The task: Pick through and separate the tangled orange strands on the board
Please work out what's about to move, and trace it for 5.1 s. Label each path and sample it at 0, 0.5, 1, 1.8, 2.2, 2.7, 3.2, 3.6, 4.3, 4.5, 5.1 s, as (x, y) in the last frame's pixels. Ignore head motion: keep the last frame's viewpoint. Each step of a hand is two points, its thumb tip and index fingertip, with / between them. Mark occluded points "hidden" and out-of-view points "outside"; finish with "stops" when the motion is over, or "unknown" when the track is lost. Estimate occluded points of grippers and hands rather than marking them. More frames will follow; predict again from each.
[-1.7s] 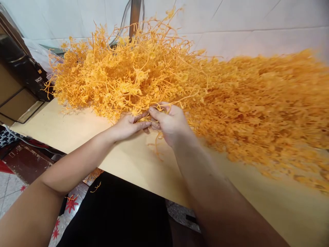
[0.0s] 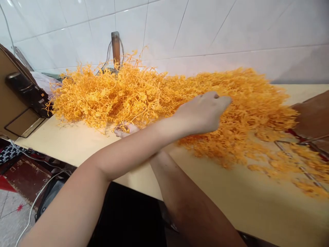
orange branching strand: hidden (132, 133) (129, 131) (129, 131) (131, 129) (132, 131) (146, 127) (137, 140) (138, 146) (139, 147) (133, 139)
small orange sprig: hidden hidden (126, 127) (123, 125) (127, 125) (129, 130) (122, 135) (116, 114) hidden hidden hidden
left hand: (209, 115)/(220, 114) (129, 124)/(128, 121) (123, 121)/(121, 121) (128, 128)/(126, 127) (124, 125)/(126, 129) (128, 130)/(126, 135) (125, 133)/(123, 137) (118, 116)/(119, 115) (166, 100)/(174, 97) (134, 107)/(135, 100) (124, 99)/(124, 102)

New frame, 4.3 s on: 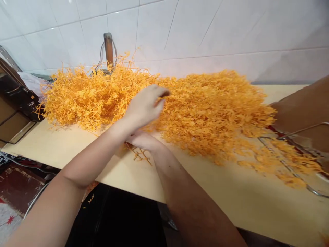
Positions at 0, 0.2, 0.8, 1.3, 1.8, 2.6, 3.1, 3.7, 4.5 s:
orange branching strand: (135, 148) (135, 149) (129, 141) (147, 128) hidden hidden hidden hidden hidden
orange branching strand: hidden hidden hidden hidden (116, 115) (130, 126) (130, 125) (138, 123) (143, 128)
left hand: (160, 101)/(168, 98) (129, 109)/(129, 102) (119, 101)/(119, 103) (89, 91)/(92, 94) (121, 117)/(116, 114) (127, 118)/(121, 119) (125, 129)/(126, 124) (133, 128)/(130, 137) (138, 152)/(139, 158)

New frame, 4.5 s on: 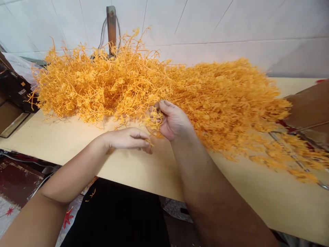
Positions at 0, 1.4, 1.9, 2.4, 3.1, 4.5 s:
orange branching strand: (154, 121) (146, 126) (151, 126) (152, 128) (150, 115) (153, 121)
left hand: (150, 148)/(150, 154) (142, 117)/(139, 120) (147, 122)/(142, 125) (140, 112)/(136, 120) (150, 122)/(143, 122) (144, 132)/(146, 138)
right hand: (156, 98)/(160, 107) (146, 107)/(152, 115) (144, 107)/(149, 115) (149, 102)/(155, 114) (156, 100)/(159, 106) (153, 100)/(158, 108)

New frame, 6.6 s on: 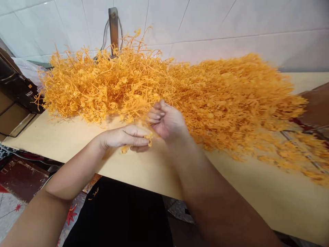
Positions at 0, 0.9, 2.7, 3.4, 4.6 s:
orange branching strand: (150, 119) (157, 126) (157, 133) (147, 127) (139, 133)
left hand: (157, 141)/(141, 147) (137, 153)/(132, 144) (243, 71)/(238, 76) (145, 107)/(141, 109) (157, 90)/(158, 86)
right hand: (157, 93)/(161, 109) (163, 91)/(165, 108) (150, 106)/(161, 112) (148, 103)/(153, 116) (128, 116)/(131, 122)

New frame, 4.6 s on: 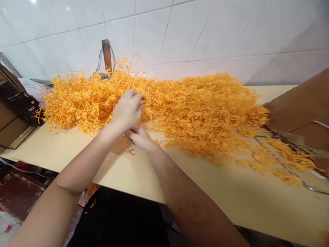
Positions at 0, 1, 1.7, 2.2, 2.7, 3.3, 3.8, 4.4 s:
orange branching strand: (131, 143) (131, 135) hidden hidden hidden hidden hidden hidden
orange strand with tufts: hidden hidden (111, 118) (116, 122) (131, 135) (137, 124) (138, 131) (139, 133)
left hand: (144, 106)/(144, 102) (97, 107)/(100, 116) (106, 111)/(107, 114) (116, 123)/(117, 119) (127, 141)/(133, 141) (132, 124)/(130, 128) (136, 130)/(132, 133) (129, 139)/(129, 142)
right hand: (121, 127)/(124, 133) (127, 125)/(133, 130) (173, 132)/(174, 132) (126, 116)/(121, 127) (120, 119)/(126, 128) (130, 112)/(133, 117) (131, 112)/(133, 119) (130, 114)/(135, 123)

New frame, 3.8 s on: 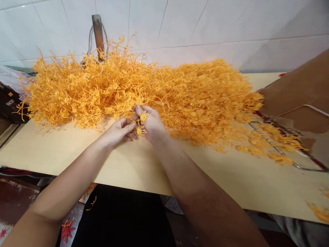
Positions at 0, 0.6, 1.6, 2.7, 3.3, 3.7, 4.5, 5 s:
orange strand with tufts: (141, 123) (143, 126) (142, 121) (132, 112) (134, 127) (133, 123) (133, 120) (133, 125)
left hand: (139, 123)/(133, 126) (131, 133)/(132, 136) (135, 122)/(132, 130) (138, 117)/(130, 126) (134, 135)/(128, 135) (131, 126)/(130, 129) (134, 117)/(127, 127) (134, 129)/(137, 138)
right hand: (133, 103)/(135, 111) (132, 104)/(138, 115) (137, 100)/(142, 107) (127, 109)/(131, 109) (130, 112)/(137, 113) (139, 109)/(144, 109) (127, 116)/(135, 122) (125, 116)/(134, 126)

